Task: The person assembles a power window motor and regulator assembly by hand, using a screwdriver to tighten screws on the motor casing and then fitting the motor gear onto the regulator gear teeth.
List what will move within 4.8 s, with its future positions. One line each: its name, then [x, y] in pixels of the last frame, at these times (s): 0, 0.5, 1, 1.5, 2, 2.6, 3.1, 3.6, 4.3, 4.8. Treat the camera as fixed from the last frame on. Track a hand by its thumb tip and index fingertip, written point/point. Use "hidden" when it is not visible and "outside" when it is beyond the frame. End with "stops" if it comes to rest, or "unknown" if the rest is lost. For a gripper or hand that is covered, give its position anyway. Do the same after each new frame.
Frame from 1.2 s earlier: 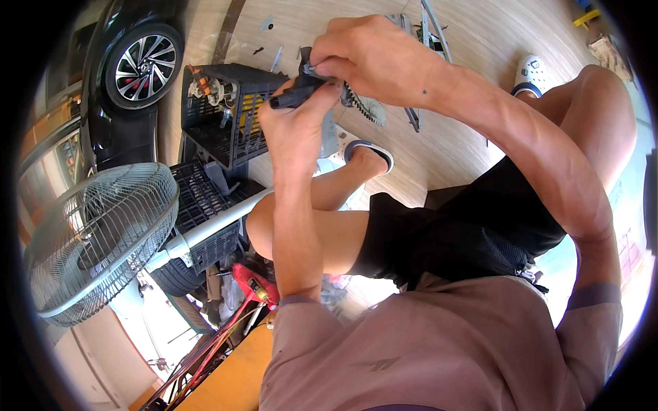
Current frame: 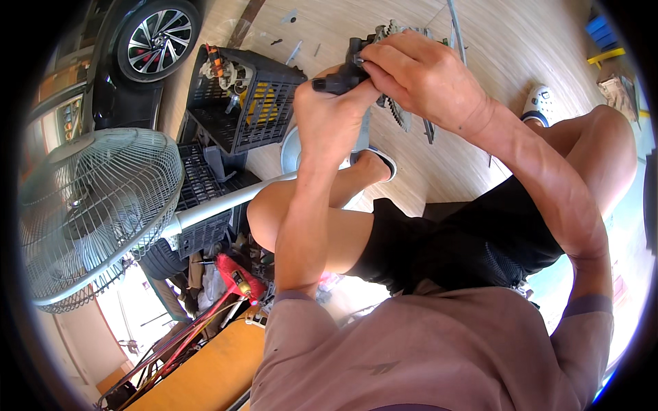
right hand: [377, 71]/[374, 58] [376, 67]/[373, 53] [378, 68]/[377, 53] [382, 65]/[380, 53] [385, 67]/[389, 60] [389, 64]/[384, 53] [386, 62]/[384, 52] [383, 61]/[387, 52] [384, 61]/[385, 53] [382, 61]/[390, 57]

